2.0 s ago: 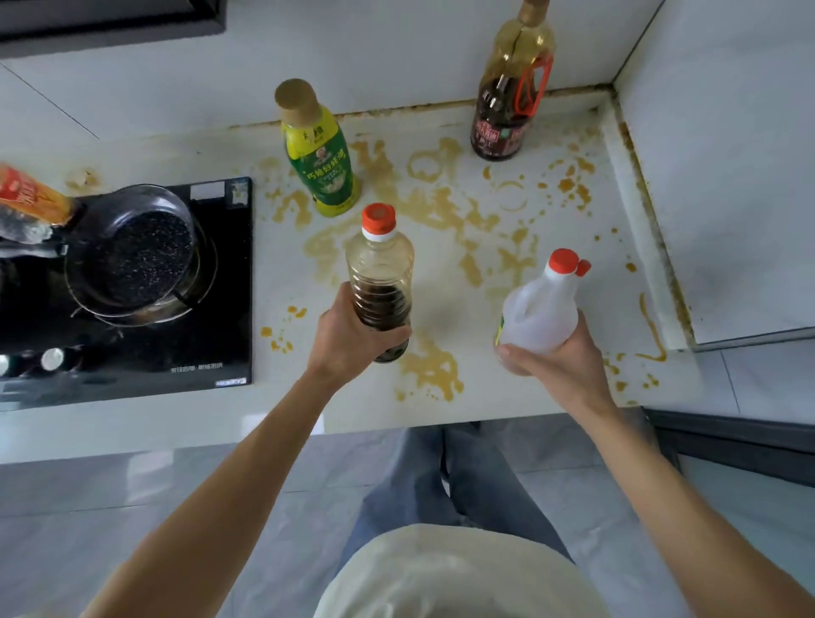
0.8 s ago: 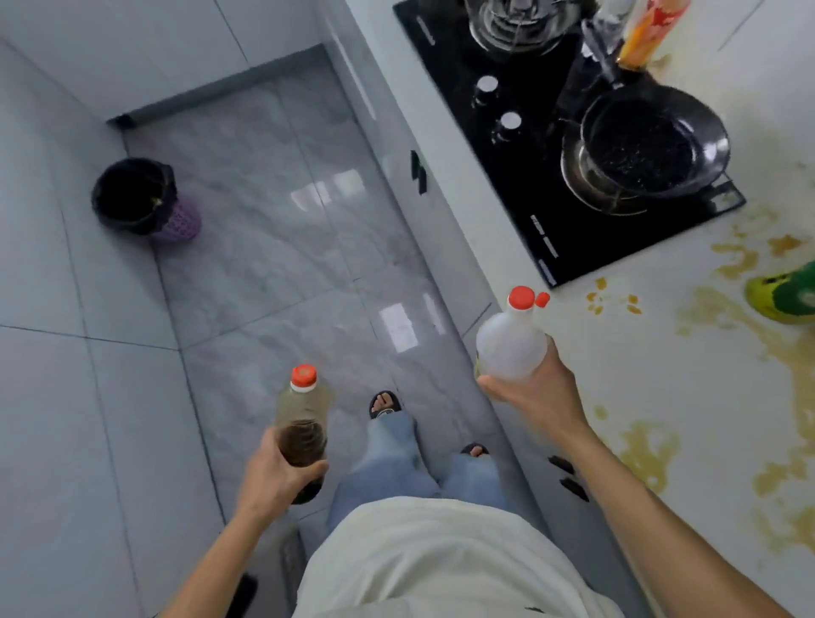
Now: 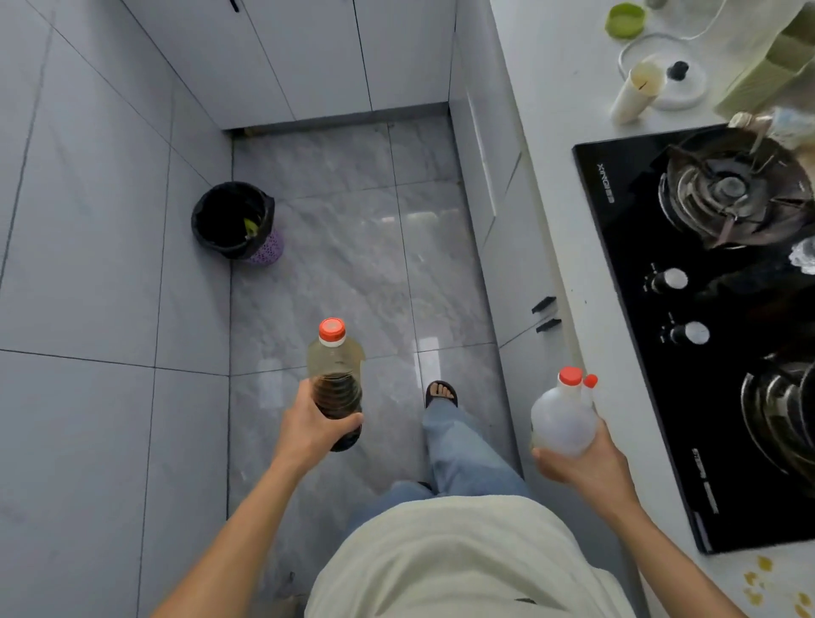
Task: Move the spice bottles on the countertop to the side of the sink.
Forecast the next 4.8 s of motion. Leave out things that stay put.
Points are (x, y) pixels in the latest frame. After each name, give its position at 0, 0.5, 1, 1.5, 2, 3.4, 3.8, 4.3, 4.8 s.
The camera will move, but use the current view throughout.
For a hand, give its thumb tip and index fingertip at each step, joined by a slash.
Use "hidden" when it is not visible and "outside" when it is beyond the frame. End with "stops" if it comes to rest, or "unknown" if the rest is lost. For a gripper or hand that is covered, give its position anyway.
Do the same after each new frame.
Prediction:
clear bottle of dark sauce with red cap: (336, 380) (296, 344) (297, 199) (312, 101) (294, 69) outside outside outside outside
white plastic jug with red cap: (564, 418) (489, 220) (466, 163) (473, 75) outside outside outside outside outside
left hand: (363, 417)/(331, 385) (324, 362)/(292, 344) (305, 203)/(283, 190) (324, 93)/(303, 86) (306, 59)/(288, 58) outside outside outside outside
right hand: (542, 448)/(564, 412) (466, 249)/(488, 229) (453, 184)/(464, 176) (451, 94)/(466, 87) outside outside outside outside outside

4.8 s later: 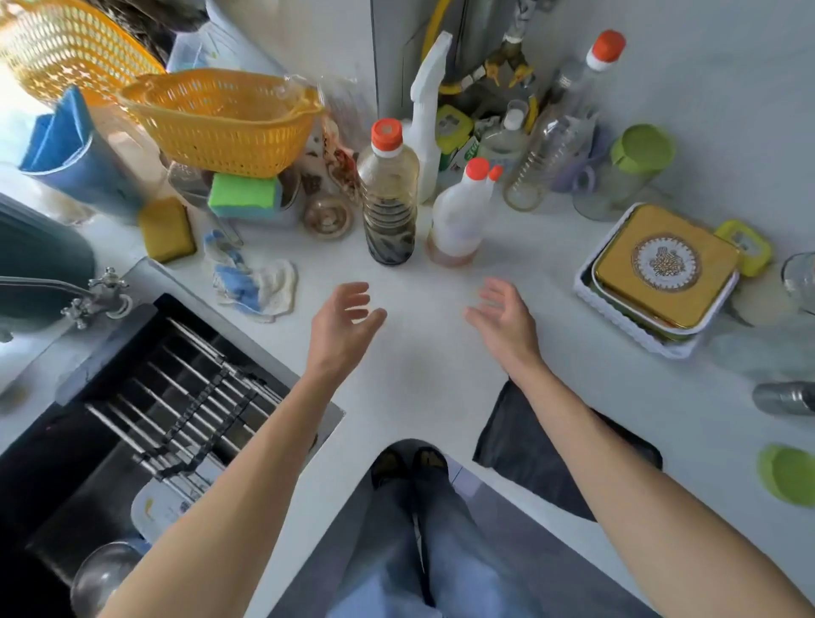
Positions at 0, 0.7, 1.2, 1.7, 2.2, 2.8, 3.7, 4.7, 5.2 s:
left hand: (382, 312)/(367, 289) (366, 551)/(372, 539) outside outside outside outside outside outside outside
right hand: (466, 312)/(483, 286) (545, 589)/(538, 576) outside outside outside outside outside outside outside

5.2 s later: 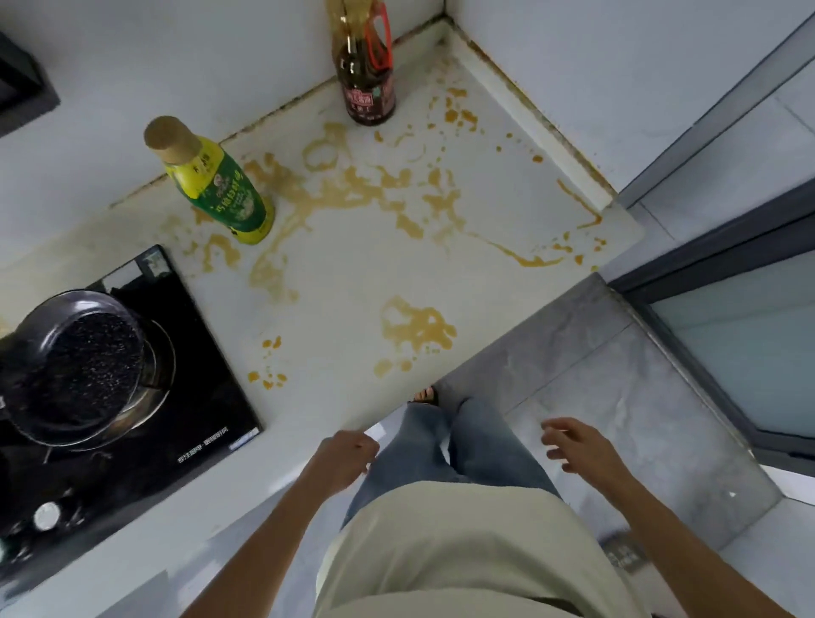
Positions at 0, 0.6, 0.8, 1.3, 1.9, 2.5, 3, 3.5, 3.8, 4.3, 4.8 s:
yellow-green bottle with gold cap: (216, 186) (216, 186) (216, 186) (213, 185) (210, 187) (223, 205) (302, 329) (311, 388) (340, 495) outside outside
large soy sauce bottle with red handle: (363, 61) (363, 61) (363, 61) (365, 53) (371, 41) (405, 106) (482, 220) (502, 273) (443, 294) (332, 408) (298, 477)
left hand: (370, 440)/(375, 455) (367, 352)/(370, 344) (318, 291)/(308, 284) (250, 194)/(198, 202) (243, 185)/(209, 183) (260, 204)/(217, 204) (334, 328)/(294, 328) (345, 384)/(302, 385) (370, 482)/(328, 494) outside outside
right hand: (549, 432)/(543, 430) (505, 265)/(498, 262) (451, 193)/(450, 179) (341, 75)/(362, 30) (331, 49)/(365, 28) (373, 106)/(390, 75) (457, 238)/(466, 198) (481, 306)/(484, 270) (435, 346)/(426, 306) (338, 526)/(299, 486) outside/(252, 593)

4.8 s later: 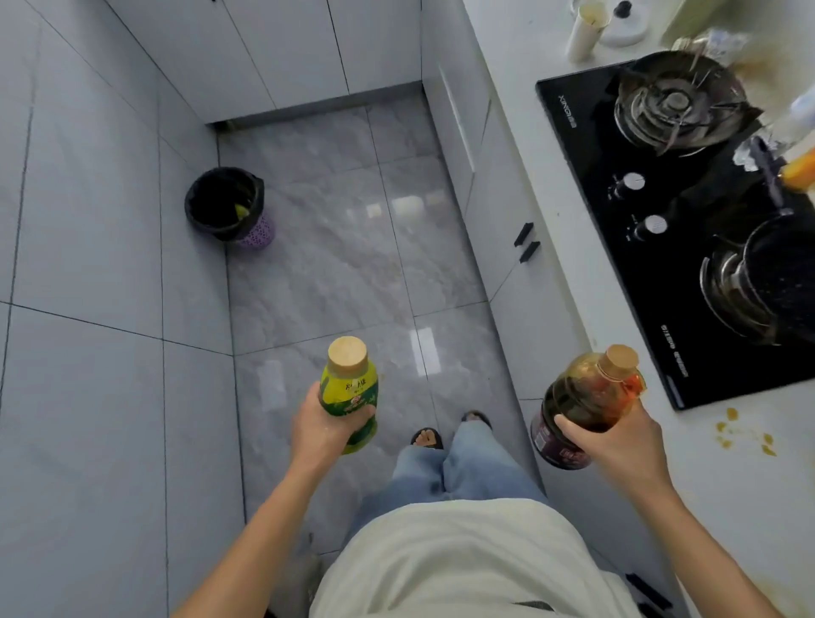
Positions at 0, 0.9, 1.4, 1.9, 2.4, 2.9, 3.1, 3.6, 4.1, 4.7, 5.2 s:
yellow-green bottle with gold cap: (348, 392) (282, 261) (283, 101) (288, 46) (268, 12) outside outside outside outside outside outside
large soy sauce bottle with red handle: (586, 405) (462, 149) (450, 107) (448, 27) outside outside outside outside outside outside outside
left hand: (372, 410)/(344, 387) (305, 264)/(280, 256) (296, 99)/(275, 89) (301, 37)/(283, 36) outside/(265, 2) outside outside outside outside outside outside
right hand: (555, 421)/(588, 395) (434, 150)/(460, 129) (420, 97)/(445, 83) (420, 9)/(441, 2) outside outside outside outside outside outside outside

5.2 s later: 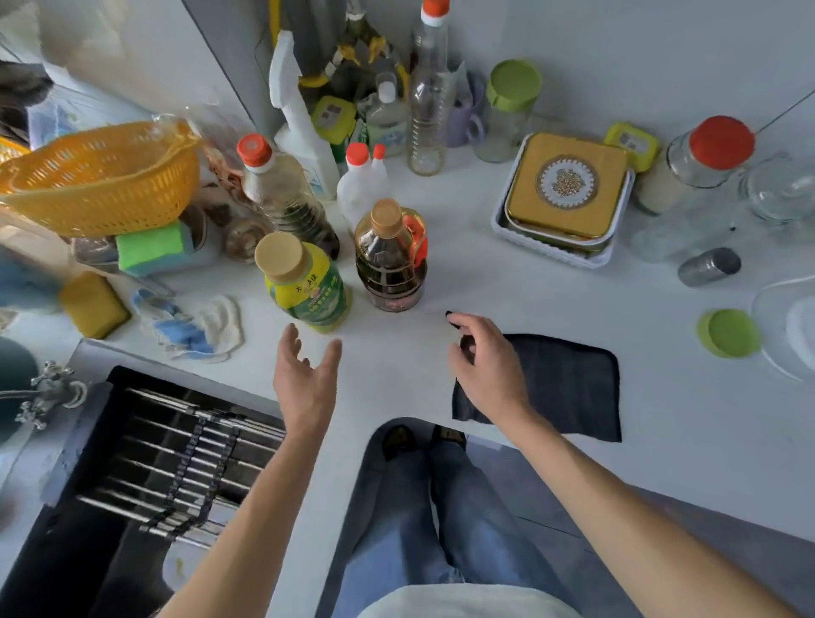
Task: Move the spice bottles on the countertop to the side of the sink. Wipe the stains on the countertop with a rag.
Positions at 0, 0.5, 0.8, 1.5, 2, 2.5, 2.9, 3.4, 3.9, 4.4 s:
dark gray rag: (550, 385) (541, 383) (540, 383) (556, 385) (554, 386) (572, 409) (608, 538) outside outside outside
left hand: (335, 343)/(295, 326) (435, 394)/(438, 353) (437, 396)/(437, 355) (439, 397)/(439, 354) (438, 398)/(438, 356) (442, 408)/(449, 382) (437, 477)/(449, 476) (577, 542)/(575, 542) (618, 565)/(605, 561) outside/(772, 617)
right hand: (453, 346)/(451, 319) (448, 374)/(484, 368) (479, 371)/(485, 367) (588, 385)/(599, 389) (585, 388)/(592, 395) (592, 403)/(592, 403) (627, 552)/(648, 585) outside outside outside

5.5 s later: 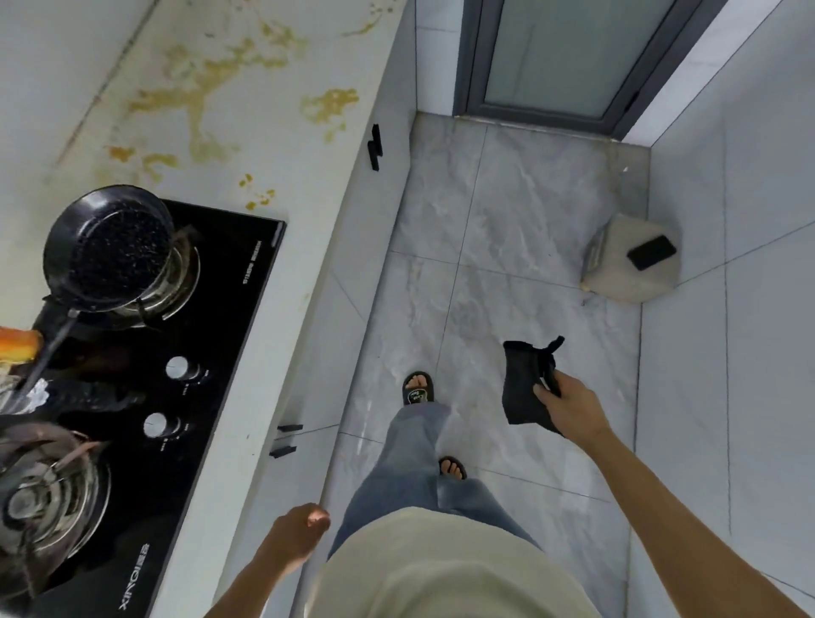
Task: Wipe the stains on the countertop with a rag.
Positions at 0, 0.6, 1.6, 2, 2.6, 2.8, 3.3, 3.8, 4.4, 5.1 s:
dark gray rag: (530, 385) (555, 325) (419, 84) (301, 31) (329, 111) (311, 111) (319, 83) (314, 107) (263, 162) (246, 176)
left hand: (324, 514)/(324, 517) (370, 285)/(371, 294) (354, 231)/(360, 229) (313, 153)/(308, 152) (338, 165)/(307, 161) (338, 167)/(302, 165) (338, 167)/(302, 166) (338, 173)/(303, 176) (337, 184)/(304, 196) (337, 184)/(303, 193)
right hand: (539, 388)/(540, 393) (562, 326)/(567, 334) (428, 86)/(442, 73) (329, 34)/(311, 36) (337, 128)/(320, 127) (320, 137)/(293, 121) (323, 106)/(306, 90) (327, 130)/(298, 117) (271, 180)/(244, 178) (258, 197)/(230, 200)

